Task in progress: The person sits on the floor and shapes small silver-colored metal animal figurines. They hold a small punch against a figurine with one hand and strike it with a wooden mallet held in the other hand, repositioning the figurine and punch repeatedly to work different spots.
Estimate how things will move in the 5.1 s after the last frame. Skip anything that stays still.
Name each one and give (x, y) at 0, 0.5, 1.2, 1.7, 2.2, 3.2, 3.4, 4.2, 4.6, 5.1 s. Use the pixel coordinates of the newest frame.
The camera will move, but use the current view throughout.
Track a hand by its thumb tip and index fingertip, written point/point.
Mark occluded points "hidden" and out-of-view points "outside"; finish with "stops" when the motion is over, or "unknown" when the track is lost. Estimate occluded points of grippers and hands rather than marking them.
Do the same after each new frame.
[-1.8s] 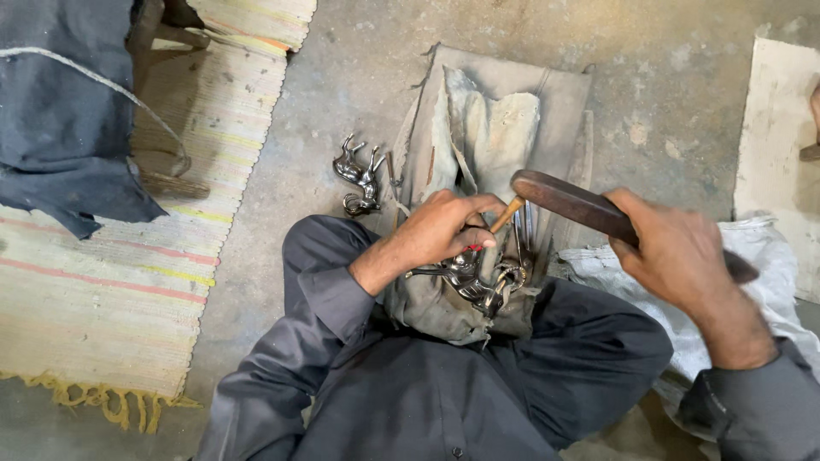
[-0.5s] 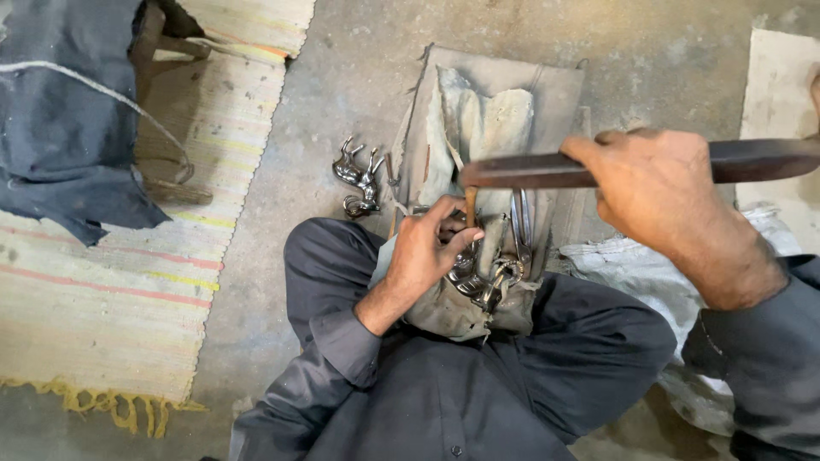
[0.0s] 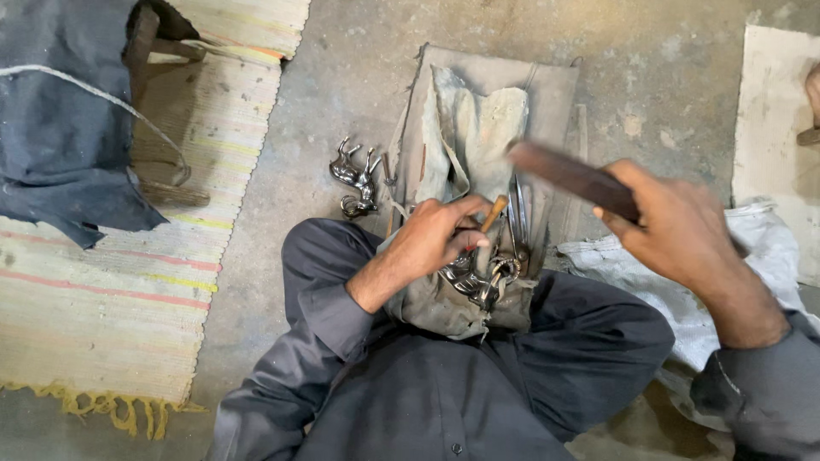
dark wooden mallet: (628, 202) (632, 227) (623, 276) (618, 223) (595, 169) (592, 166) (569, 148) (593, 154) (604, 159) (616, 195)
small orange-brown punch: (489, 220) (499, 225) (502, 239) (497, 222) (478, 209) (450, 225) (449, 228) (453, 214) (465, 202) (489, 207)
left hand: (490, 240)/(488, 211) (494, 245)/(503, 216) (487, 253)/(510, 225) (491, 240)/(501, 211) (482, 231)/(473, 201) (470, 239)/(443, 228) (470, 240)/(442, 230) (471, 228)/(446, 218) (478, 223)/(461, 203) (487, 231)/(490, 201)
right hand: (601, 217)/(612, 182) (603, 250)/(615, 220) (590, 283)/(614, 266) (601, 238)/(619, 212) (596, 202)/(591, 172) (567, 178)/(537, 153) (565, 179)/(540, 148) (561, 164)/(532, 134) (589, 180)/(559, 138) (597, 209)/(594, 174)

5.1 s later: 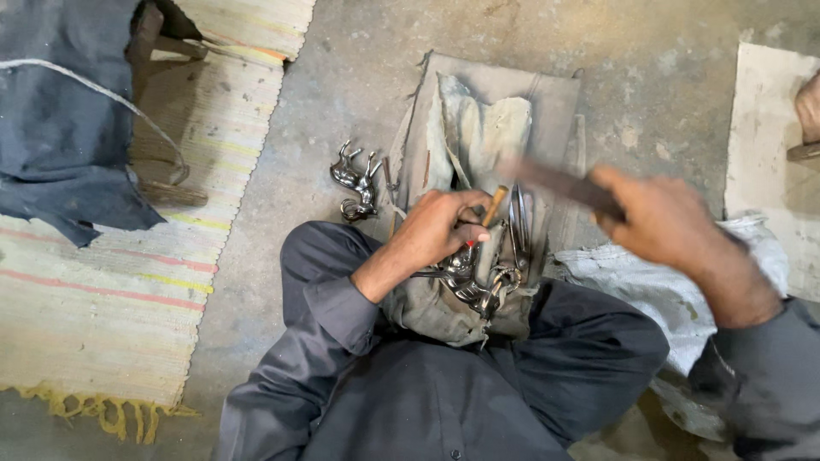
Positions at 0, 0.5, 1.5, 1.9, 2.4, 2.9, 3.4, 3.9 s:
dark wooden mallet: (615, 205) (620, 273) (616, 233) (593, 167) (576, 155) (590, 160) (582, 196) (617, 246)
small orange-brown punch: (489, 214) (504, 227) (498, 218) (478, 208) (458, 212) (456, 219) (475, 204) (500, 226)
left hand: (487, 237)/(491, 208) (494, 245)/(509, 214) (487, 238)/(500, 207) (482, 231)/(477, 200) (473, 231)/(452, 215) (475, 238)/(449, 225) (481, 229)/(478, 201) (489, 250)/(508, 215)
right hand: (596, 219)/(593, 183) (595, 279)/(597, 248) (593, 239)/(603, 213) (583, 197)/(578, 169) (562, 176)/(532, 137) (559, 171)/(525, 139) (552, 217)/(571, 201) (599, 253)/(613, 224)

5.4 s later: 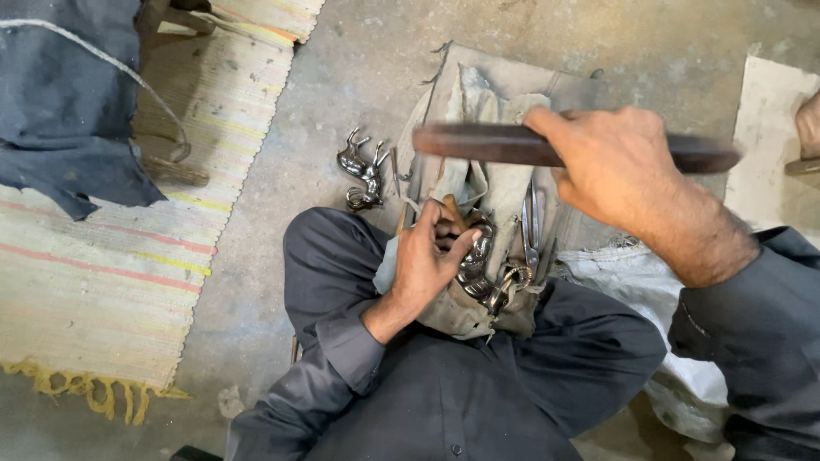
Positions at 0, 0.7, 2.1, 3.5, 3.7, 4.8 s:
dark wooden mallet: (577, 147) (590, 203) (585, 231) (631, 217) (631, 216) (593, 282)
small orange-brown punch: (457, 218) (458, 188) (474, 213) (505, 215) (510, 216) (505, 196)
left hand: (478, 233)/(451, 222) (474, 215)/(469, 189) (486, 233)/(470, 209) (503, 238)/(505, 209) (502, 240)/(511, 210) (500, 222)/(506, 193)
right hand: (561, 166)/(535, 133) (569, 226)/(588, 208) (571, 243)/(581, 212) (612, 235)/(610, 207) (611, 240)/(619, 213) (570, 295)/(587, 279)

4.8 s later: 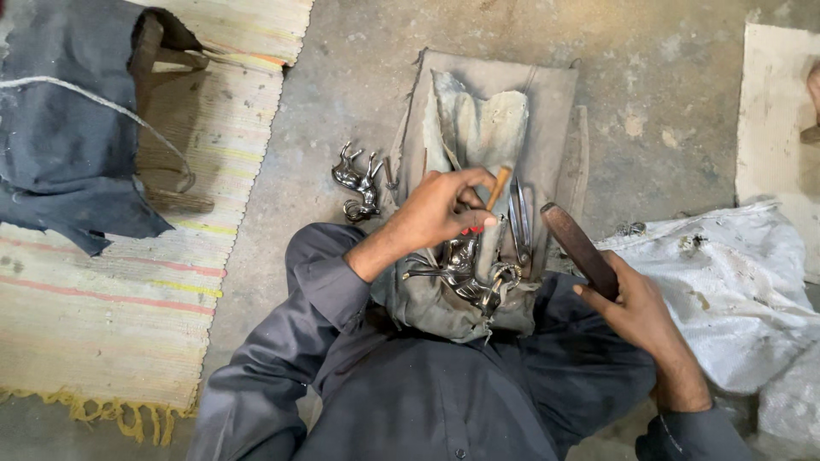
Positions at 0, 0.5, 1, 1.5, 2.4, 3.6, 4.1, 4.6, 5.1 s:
dark wooden mallet: (600, 274) (612, 230) (640, 213) (631, 217) (603, 287) (602, 204) (621, 224) (613, 276) (590, 263)
small orange-brown punch: (495, 195) (499, 210) (485, 199) (503, 213) (516, 225) (493, 210) (508, 215) (520, 239) (499, 214)
left hand: (492, 222)/(495, 192) (493, 231)/(502, 200) (491, 222)/(485, 193) (499, 235)/(508, 204) (500, 247)/(521, 221) (494, 231)/(491, 199) (502, 239)/(514, 203) (498, 256)/(519, 240) (493, 240)/(497, 207)
right hand: (576, 289)/(593, 271) (591, 234)/(603, 201) (604, 224)/(584, 192) (606, 228)/(613, 195) (573, 291)/(592, 280) (587, 220)/(596, 194) (602, 240)/(617, 214) (572, 288)/(590, 274) (568, 273)/(588, 248)

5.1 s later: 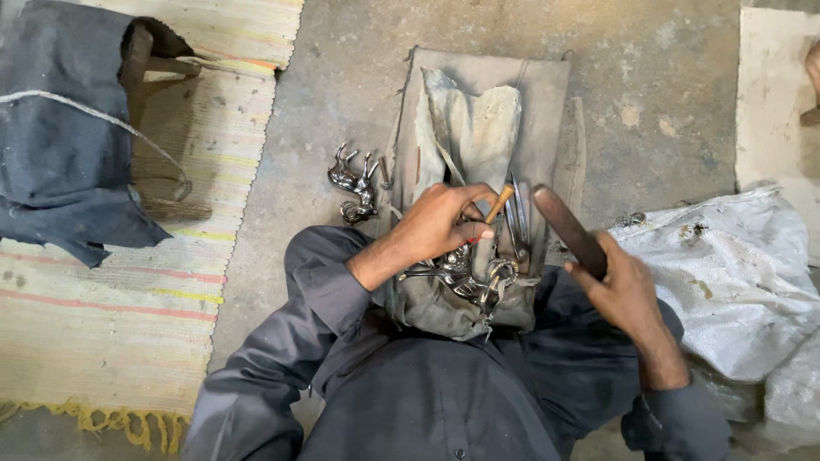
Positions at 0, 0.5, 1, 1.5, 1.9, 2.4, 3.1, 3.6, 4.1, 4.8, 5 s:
dark wooden mallet: (591, 256) (625, 214) (610, 202) (617, 216) (606, 258) (613, 284) (617, 209) (609, 205) (617, 236) (606, 294) (600, 305)
small orange-brown punch: (496, 210) (493, 211) (493, 212) (508, 215) (516, 228) (520, 242) (501, 218) (494, 210) (512, 226) (522, 247) (521, 255)
left hand: (491, 236)/(494, 203) (490, 233)/(490, 202) (491, 233)/(489, 202) (503, 240)/(512, 209) (499, 250)/(512, 229) (503, 258)/(518, 242) (496, 241)/(500, 210) (494, 236)/(492, 206) (505, 247)/(517, 213) (500, 263)/(520, 246) (494, 266)/(517, 260)
right hand: (569, 266)/(588, 241) (597, 220)/(596, 187) (591, 216)/(606, 191) (598, 245)/(608, 219) (580, 275)/(593, 254) (575, 292)/(593, 277) (594, 235)/(609, 205) (594, 227)/(607, 201) (599, 250)/(615, 222) (565, 307)/(583, 291) (563, 311)/(583, 297)

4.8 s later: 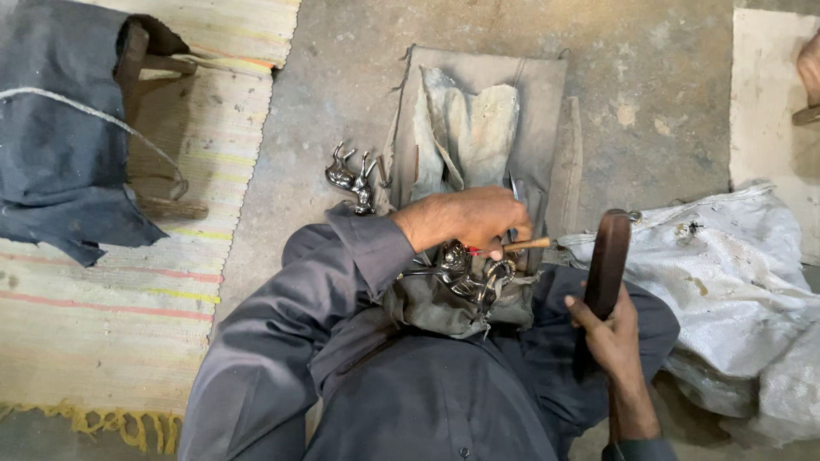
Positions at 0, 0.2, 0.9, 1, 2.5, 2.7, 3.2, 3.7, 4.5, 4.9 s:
dark wooden mallet: (602, 292) (597, 303) (604, 261) (614, 250) (605, 233) (587, 243) (598, 264) (605, 291) (575, 287) (601, 218)
small orange-brown punch: (519, 246) (518, 253) (509, 229) (509, 229) (444, 194) (498, 219) (507, 234) (517, 254) (460, 221) (464, 231)
left hand: (497, 262)/(517, 244) (491, 265)/(514, 258) (495, 249)/(518, 216) (497, 247)/(516, 217) (465, 217)/(448, 196) (493, 240)/(498, 209) (497, 253)/(513, 223) (495, 268)/(518, 252) (470, 242)/(460, 215) (471, 246)/(458, 222)
right hand: (563, 305)/(580, 290) (560, 309)/(580, 295) (580, 270)/(598, 252) (596, 267)/(616, 246) (590, 253)/(596, 223) (564, 260)/(584, 242) (586, 269)/(603, 245) (575, 299)/(596, 283) (555, 303)/(573, 283) (576, 228)/(585, 197)

